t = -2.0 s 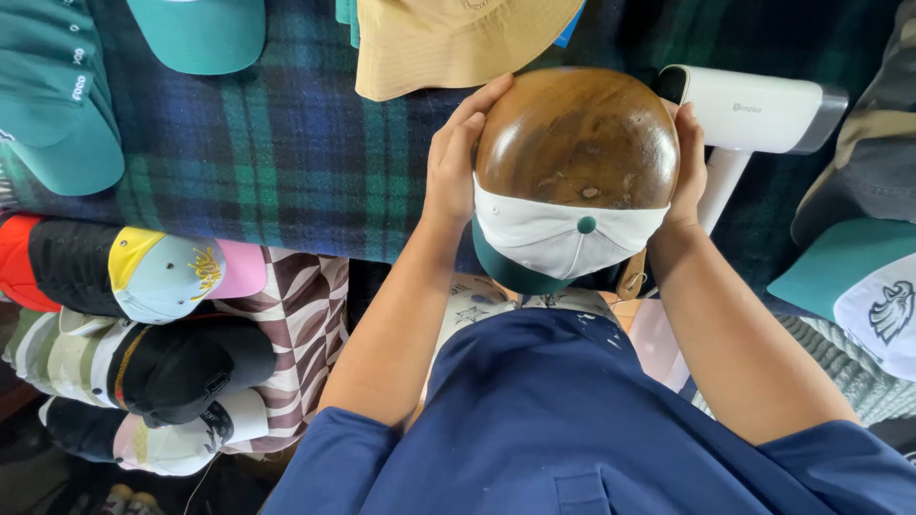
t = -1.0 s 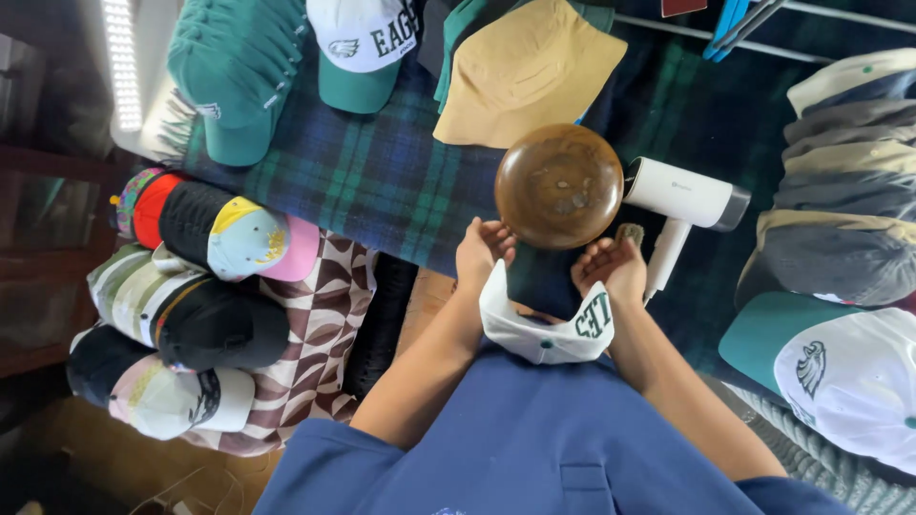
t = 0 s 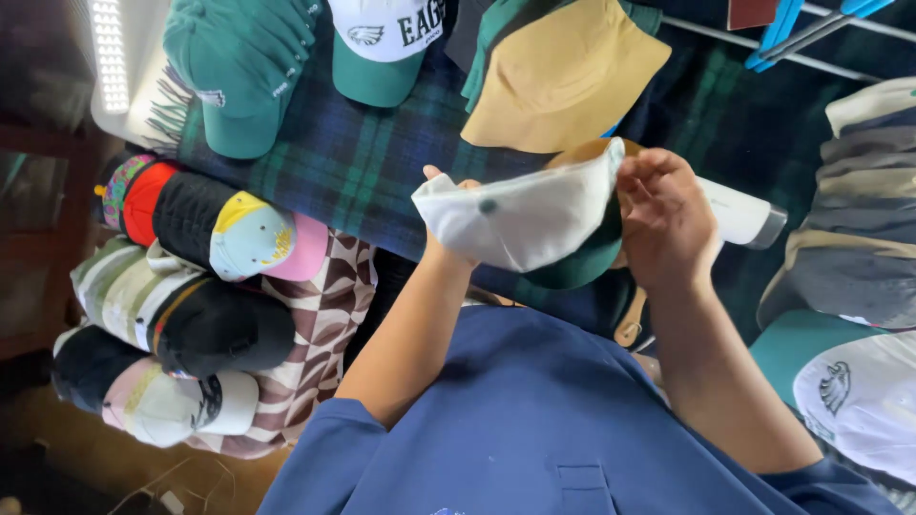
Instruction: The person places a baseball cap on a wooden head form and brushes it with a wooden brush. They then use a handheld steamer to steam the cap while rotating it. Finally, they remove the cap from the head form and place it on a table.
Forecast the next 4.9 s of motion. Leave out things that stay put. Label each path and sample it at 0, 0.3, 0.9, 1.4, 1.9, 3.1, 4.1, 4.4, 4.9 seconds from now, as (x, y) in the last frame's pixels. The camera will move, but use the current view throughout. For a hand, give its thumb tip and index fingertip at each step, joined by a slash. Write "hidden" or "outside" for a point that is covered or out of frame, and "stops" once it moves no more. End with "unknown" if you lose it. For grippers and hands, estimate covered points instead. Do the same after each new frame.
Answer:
white Eagles cap with green brim: (527, 217) (495, 102) (561, 91) (686, 192) (780, 249) (435, 101) (380, 44) stops
left hand: (424, 164)/(480, 182) (377, 90)/(455, 93) (505, 102)/(522, 110) (624, 203)/(634, 188) (696, 250)/(700, 233) (358, 90)/(399, 96) (347, 85)/(336, 64) (349, 86)/(338, 61) (364, 99)/(345, 65)
right hand: (667, 173)/(647, 157) (575, 156)/(570, 149) (640, 155)/(617, 146) (760, 238)/(729, 233) (854, 302)/(817, 296) (492, 138)/(478, 132) (401, 83)/(435, 69) (393, 94)/(431, 77) (400, 104)/(429, 78)

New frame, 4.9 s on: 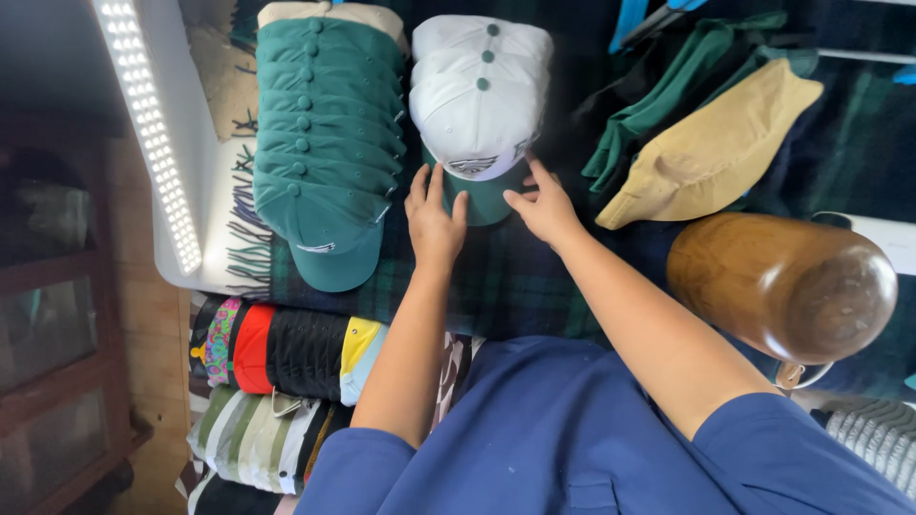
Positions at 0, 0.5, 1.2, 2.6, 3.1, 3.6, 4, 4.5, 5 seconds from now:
white Eagles cap with green brim: (478, 134) (512, 155) stops
white Eagles cap with green brim: outside outside outside (900, 377) (755, 264) (720, 258) (713, 271) (772, 286) (778, 285)
left hand: (464, 195)/(438, 164) (673, 277)/(682, 266) outside outside/(911, 404) (710, 316)/(695, 318) (681, 339)/(664, 337) (711, 359)/(698, 362) (717, 344)/(683, 321) (697, 319)/(703, 315)
right hand: (509, 194)/(530, 154) (831, 356)/(805, 316) outside outside (892, 247)/(885, 233) (823, 206)/(811, 198) (766, 201)/(755, 200) outside/(845, 219) outside/(861, 236)

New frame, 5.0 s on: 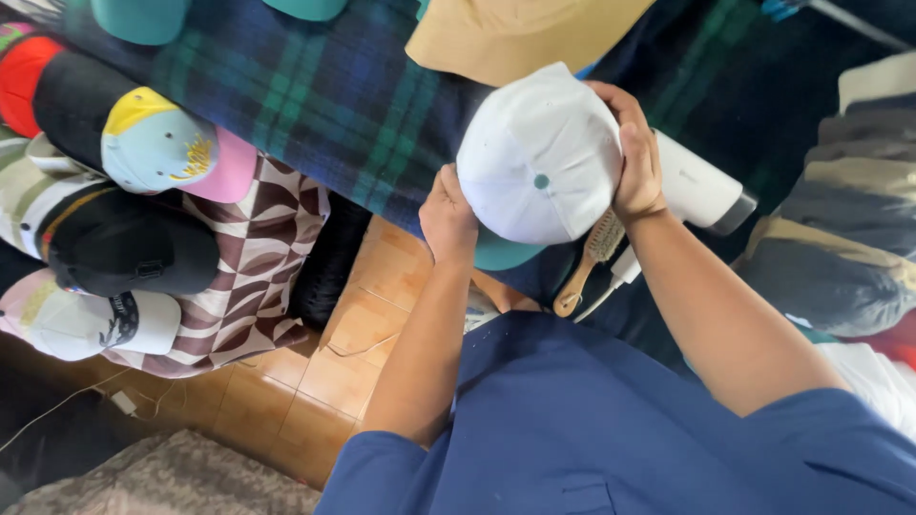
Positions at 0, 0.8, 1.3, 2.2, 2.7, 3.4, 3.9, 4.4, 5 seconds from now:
white Eagles cap with green brim: (537, 164) (534, 165) (540, 170) (538, 162) (536, 163) (532, 175) (528, 173) (532, 177) (547, 193)
wooden brush: (590, 257) (590, 257) (590, 257) (590, 257) (590, 257) (590, 257) (593, 246) (598, 273) (572, 251)
left hand: (445, 172)/(466, 183) (444, 156)/(463, 163) (485, 106)/(522, 78) (500, 80)/(532, 57) (511, 74)/(560, 72) (445, 179)/(458, 156) (498, 253)/(444, 184) (490, 244)/(452, 164) (546, 193)/(579, 166)
right hand: (630, 125)/(590, 90) (617, 130)/(615, 84) (620, 173)/(629, 136) (614, 160)/(624, 122) (611, 145)/(615, 120) (619, 252)/(636, 244) (559, 273)/(604, 233) (576, 304)/(621, 280) (532, 274)/(572, 264)

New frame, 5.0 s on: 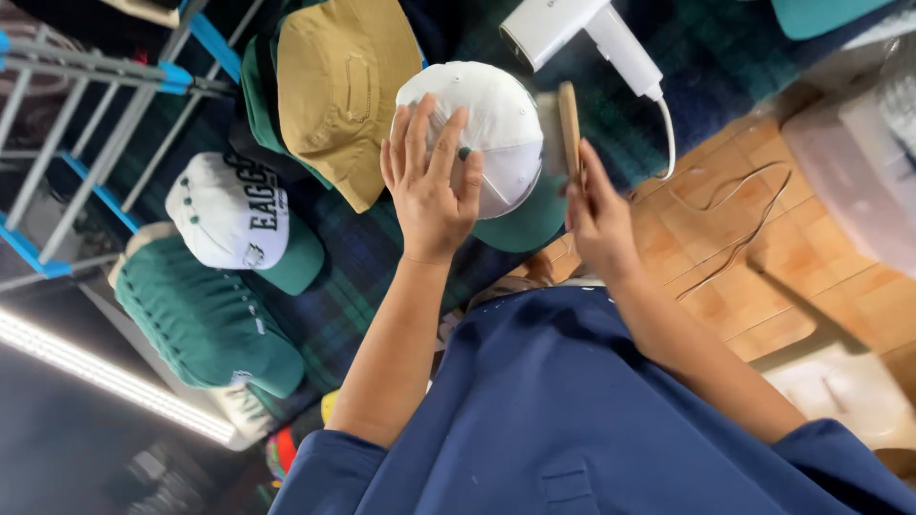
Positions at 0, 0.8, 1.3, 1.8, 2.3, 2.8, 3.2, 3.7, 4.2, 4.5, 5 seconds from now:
white Eagles cap with green brim: (479, 150) (488, 146) (484, 140) (473, 157) (469, 149) (460, 161) (454, 165) (457, 163) (475, 158) (476, 160) (493, 154)
wooden brush: (564, 140) (523, 22) (615, 162) (503, 47) (545, 126) (438, 125) (346, 122) (515, 184) (450, 200) (304, 154) (287, 199)
left hand: (476, 153)/(464, 114) (469, 155)/(455, 115) (439, 148)/(435, 118) (413, 187)/(385, 171) (412, 183)/(383, 163) (417, 184)/(387, 165) (415, 189)/(388, 169) (424, 180)/(396, 156) (446, 218)/(432, 196) (460, 230)/(431, 197) (487, 232)/(450, 203)
right hand: (573, 188)/(583, 143) (534, 87)/(534, 39) (643, 206)/(634, 167) (544, 81)/(517, 56) (591, 166)/(564, 137) (554, 128)/(525, 115) (439, 67)/(420, 50) (570, 153)/(568, 118) (567, 197)/(539, 170) (425, 95)/(408, 83) (373, 125)/(376, 124)

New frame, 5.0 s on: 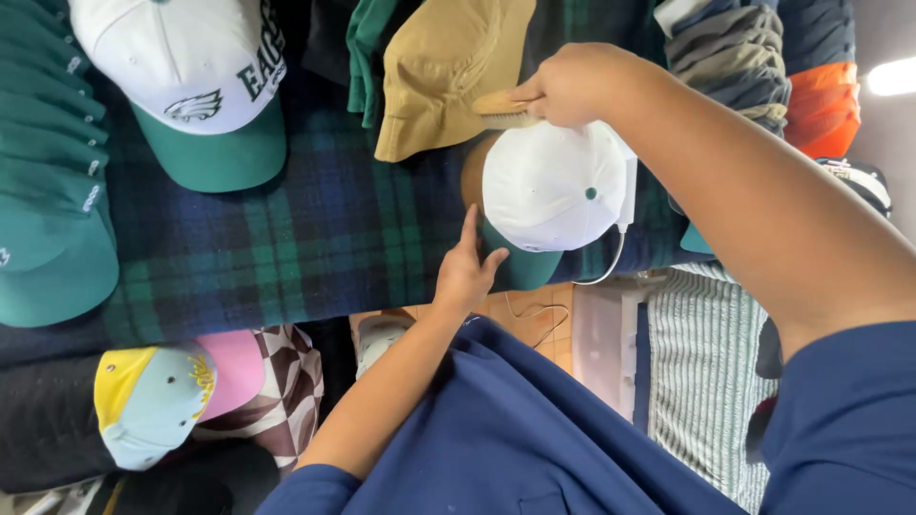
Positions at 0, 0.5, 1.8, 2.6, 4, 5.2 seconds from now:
white Eagles cap with green brim: (551, 193) (553, 190) (558, 191) (561, 205) (562, 193) (563, 158)
wooden brush: (507, 104) (539, 99) (521, 102) (474, 178) (471, 195) (529, 238)
left hand: (504, 251)/(470, 205) (505, 250)/(474, 207) (507, 253)/(484, 227) (499, 259)/(492, 252) (503, 245)/(499, 237) (507, 257)/(500, 253)
right hand: (534, 102)/(510, 99) (562, 101)/(543, 90) (544, 92)/(521, 92) (507, 164)/(510, 173) (507, 174)/(505, 163) (580, 254)/(537, 251)

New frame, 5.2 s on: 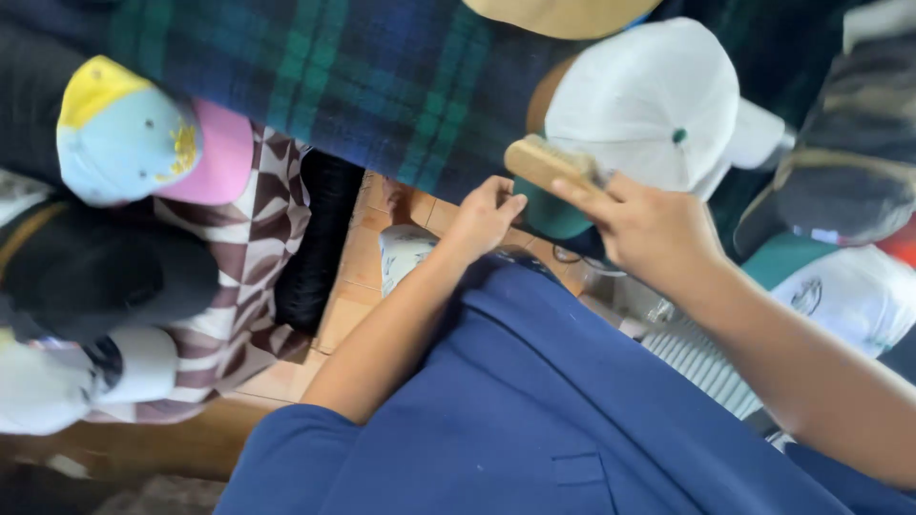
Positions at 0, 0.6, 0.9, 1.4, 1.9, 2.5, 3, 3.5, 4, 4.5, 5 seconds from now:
white Eagles cap with green brim: (637, 122) (621, 136) (609, 138) (606, 128) (603, 115) (584, 106) (578, 92) (585, 95) (600, 116) (618, 115) (613, 110)
wooden brush: (555, 169) (606, 257) (541, 135) (563, 264) (577, 241) (696, 179) (680, 197) (673, 195) (554, 262) (556, 204) (663, 203)
left hand: (524, 199)/(519, 194) (517, 166)/(524, 165) (496, 101)/(518, 146) (523, 151)/(519, 164) (527, 175)/(521, 177) (515, 167)/(506, 171) (508, 167)/(499, 174) (513, 171)/(494, 173) (523, 172)/(522, 169) (526, 73)/(545, 139) (536, 131)/(533, 150)
right hand: (599, 214)/(557, 187) (611, 302)/(598, 280) (532, 182)/(521, 157) (529, 299)/(561, 276) (537, 264)/(586, 247) (659, 201)/(696, 188) (651, 212)/(671, 212) (649, 203)/(669, 208) (521, 295)/(554, 275) (550, 247)/(554, 213) (607, 214)/(655, 223)

